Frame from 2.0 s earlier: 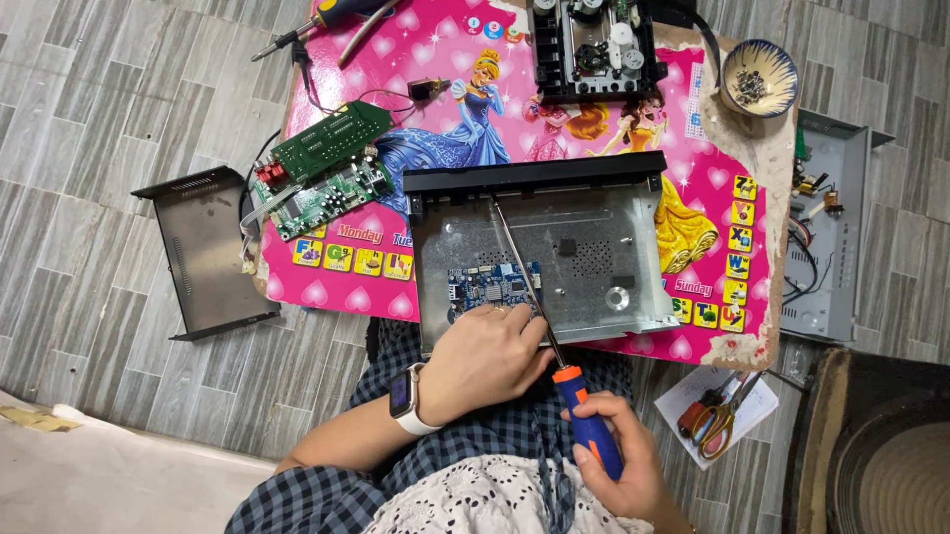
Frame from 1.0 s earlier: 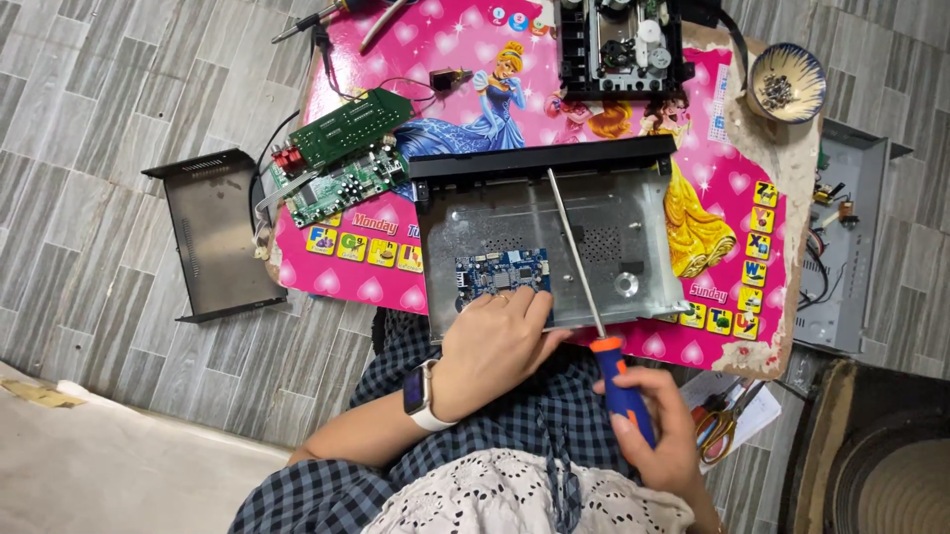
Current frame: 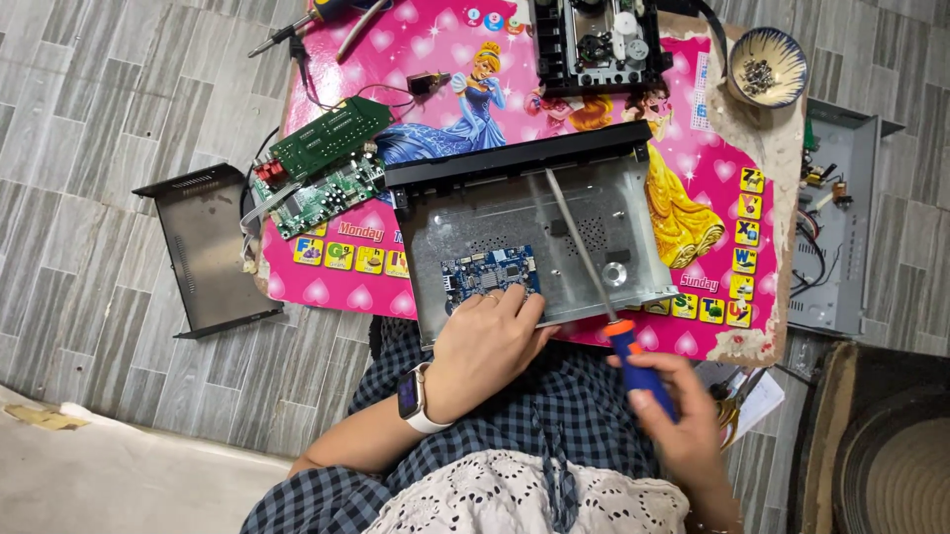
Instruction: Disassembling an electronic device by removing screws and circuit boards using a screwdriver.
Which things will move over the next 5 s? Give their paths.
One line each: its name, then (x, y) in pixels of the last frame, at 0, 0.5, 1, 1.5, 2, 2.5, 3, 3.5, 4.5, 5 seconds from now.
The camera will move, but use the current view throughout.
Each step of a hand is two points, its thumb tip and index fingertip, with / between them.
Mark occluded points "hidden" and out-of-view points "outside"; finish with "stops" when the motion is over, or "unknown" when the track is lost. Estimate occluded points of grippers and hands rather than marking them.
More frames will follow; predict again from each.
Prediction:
long screwdriver with blue and orange handle: (619, 329) (670, 345) (688, 338) (668, 325) stops
right hand: (633, 404)/(634, 363) (688, 421)/(685, 380) (702, 412)/(703, 375) (672, 395)/(677, 361) stops

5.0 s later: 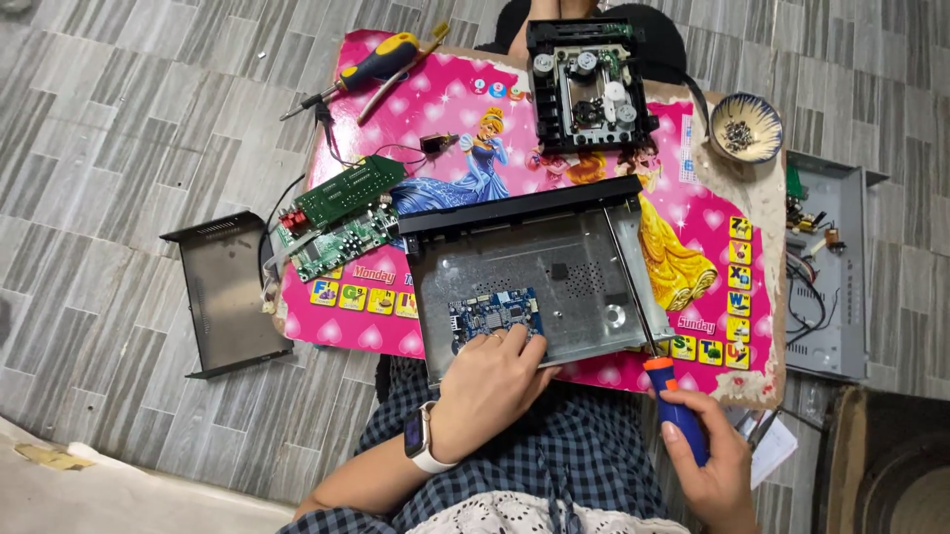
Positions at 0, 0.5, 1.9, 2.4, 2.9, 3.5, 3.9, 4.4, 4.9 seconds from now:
long screwdriver with blue and orange handle: (658, 365) (651, 360) (650, 359) (647, 357) (648, 358) (427, 487) (467, 455) (465, 444) (462, 440)
right hand: (668, 433)/(668, 400) (656, 427)/(661, 396) (653, 427)/(660, 395) (648, 425)/(655, 392) (647, 433)/(657, 390) (502, 506)/(453, 440) (521, 454)/(501, 408) (524, 431)/(502, 393) (519, 430)/(500, 401)

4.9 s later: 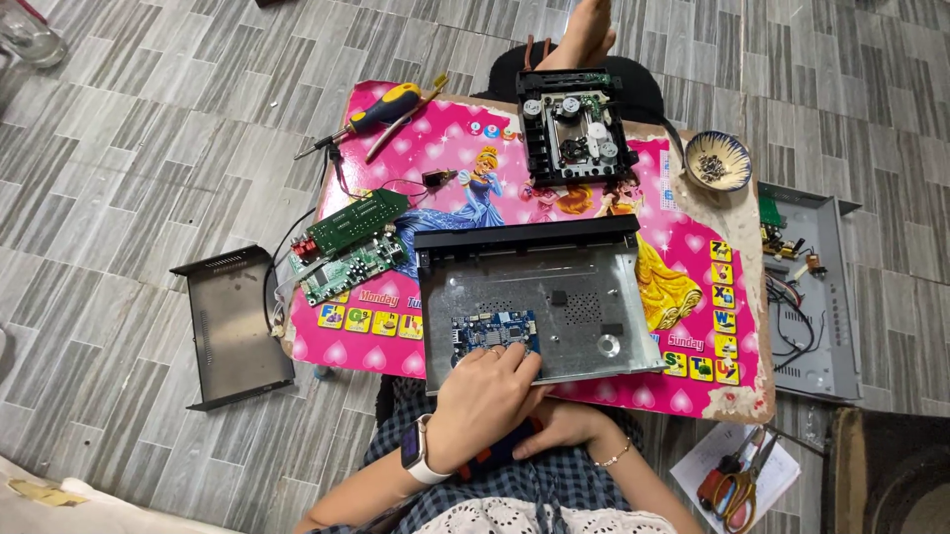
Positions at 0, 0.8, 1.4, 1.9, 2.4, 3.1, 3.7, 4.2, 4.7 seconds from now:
long screwdriver with blue and orange handle: (465, 472) (465, 474) (465, 475) (466, 474) (460, 481) (582, 410) (639, 417) (632, 398) (610, 391)
right hand: (521, 459)/(501, 432) (522, 460)/(499, 432) (521, 460)/(500, 432) (523, 459)/(501, 432) (512, 485)/(496, 447) (645, 455)/(643, 412) (673, 481)/(686, 450) (660, 457)/(678, 430) (637, 448)/(654, 420)

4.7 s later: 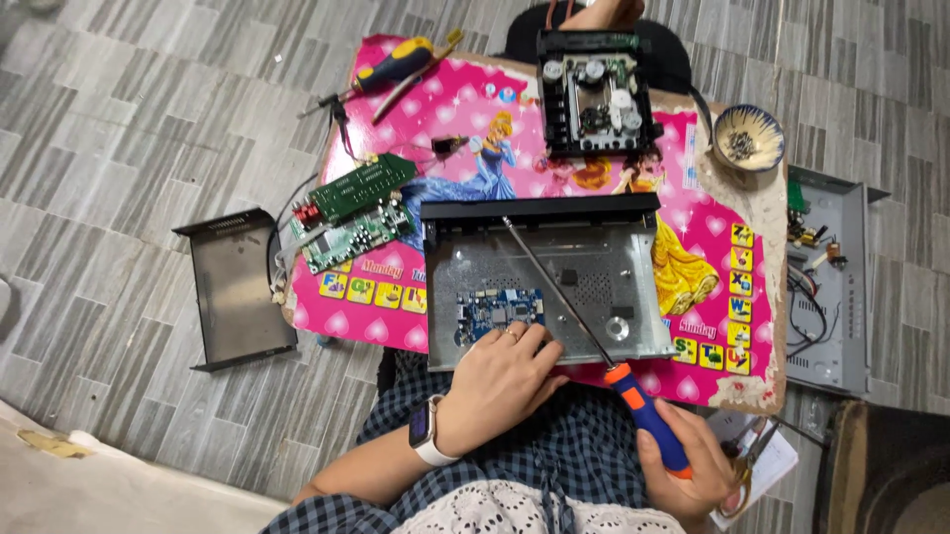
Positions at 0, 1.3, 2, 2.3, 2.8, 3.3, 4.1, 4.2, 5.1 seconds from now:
long screwdriver with blue and orange handle: (617, 374) (559, 373) (562, 371) (564, 379) (550, 395) (577, 379) (574, 377) (575, 378) (578, 387)
left hand: (558, 373)/(549, 349) (546, 371)/(549, 347) (548, 364)/(544, 350) (551, 365)/(555, 336) (543, 360)/(549, 338) stops
right hand: (641, 432)/(661, 406) (553, 483)/(542, 471) (562, 477)/(550, 449) (566, 472)/(546, 461) (540, 498)/(519, 490) (572, 477)/(552, 462) (565, 468)/(551, 461) (566, 470)/(551, 461) (585, 483)/(579, 477)

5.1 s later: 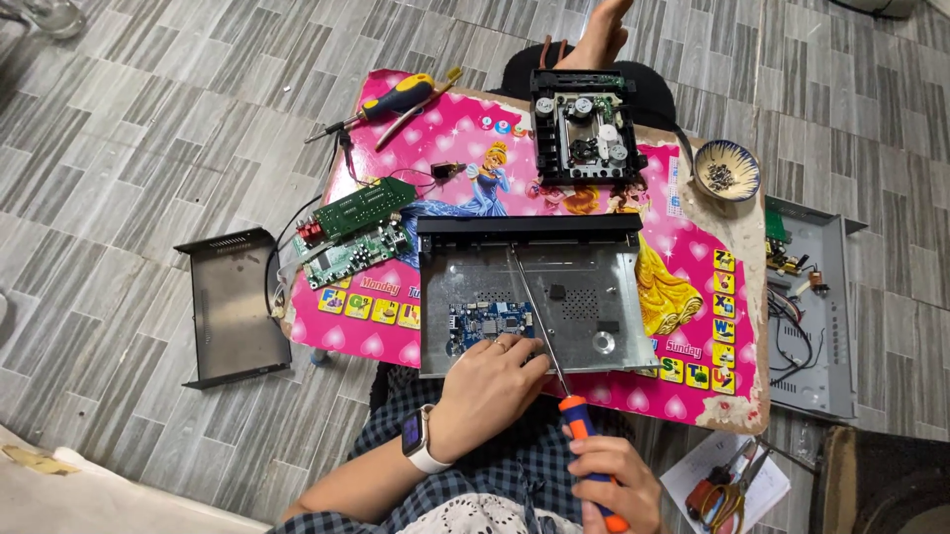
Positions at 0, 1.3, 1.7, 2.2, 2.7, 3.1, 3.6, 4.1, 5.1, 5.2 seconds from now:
long screwdriver with blue and orange handle: (572, 403) (545, 401) (565, 393) (577, 395) (554, 392) (551, 394) (574, 368) (572, 387) (552, 392) (548, 387)
open metal chassis with black front panel and blue circuit board: (533, 294) (531, 295) (530, 297) (528, 296) (529, 295) (531, 294) (533, 290) (533, 301) (544, 314) (543, 317)
left hand: (539, 376)/(537, 361) (532, 384)/(537, 359) (533, 382)/(536, 363) (536, 377)/(534, 363) (535, 376)/(534, 364) (535, 378)/(536, 363) (549, 382)/(535, 367) (540, 383)/(532, 370) (538, 399)/(536, 392) (536, 401)/(534, 395)
right hand: (579, 499)/(574, 493) (540, 498)/(536, 487) (579, 493)/(569, 484) (593, 496)/(584, 487) (545, 486)/(540, 469) (540, 483)/(535, 467) (580, 462)/(570, 448) (583, 486)/(575, 478) (561, 483)/(575, 471) (561, 476)/(571, 465)

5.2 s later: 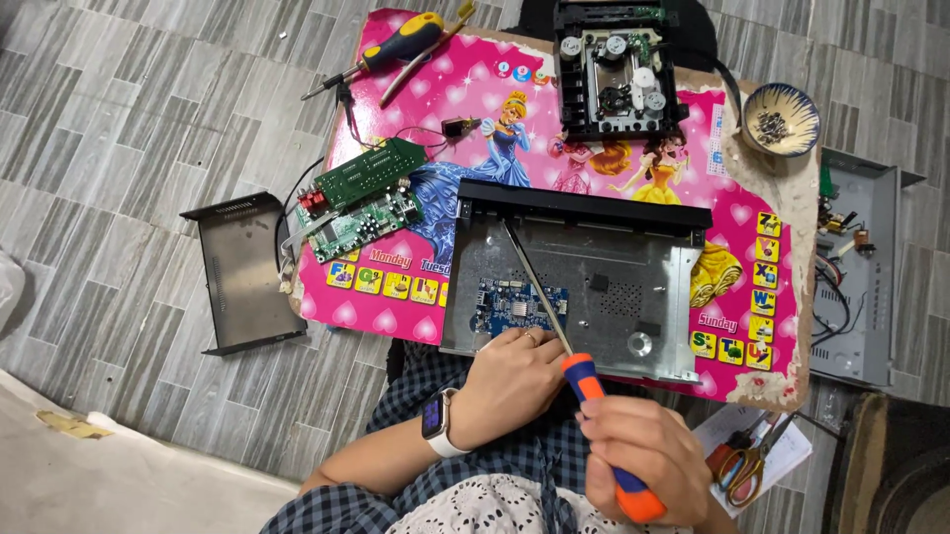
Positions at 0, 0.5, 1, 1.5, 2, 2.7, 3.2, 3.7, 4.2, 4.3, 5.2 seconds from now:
long screwdriver with blue and orange handle: (577, 362) (571, 360) (594, 364) (593, 367) (635, 406) (611, 404) (538, 429) (641, 364) (584, 419) (564, 427) (622, 392)
open metal chassis with black front panel and blue circuit board: (573, 282) (574, 279) (574, 285) (568, 278) (585, 302) (572, 304) (582, 292) (583, 302) (585, 303) (587, 299) (591, 281)
left hand: (561, 369)/(558, 363) (556, 371)/(559, 357) (463, 258)/(441, 232) (458, 231)/(451, 213) (476, 285)/(489, 257) (468, 297)/(476, 257) (473, 297)/(482, 255) (460, 273)/(476, 259) (452, 271)/(451, 238) (455, 270)/(451, 240) (468, 278)/(450, 236)
right hand: (588, 456)/(600, 447) (574, 455)/(579, 450) (613, 460)/(618, 450) (622, 470)/(627, 459) (662, 495)/(722, 515) (645, 523)/(647, 511) (524, 519)/(529, 525) (736, 472)/(733, 469) (602, 532)/(598, 526) (557, 533)/(565, 530) (651, 523)/(671, 514)

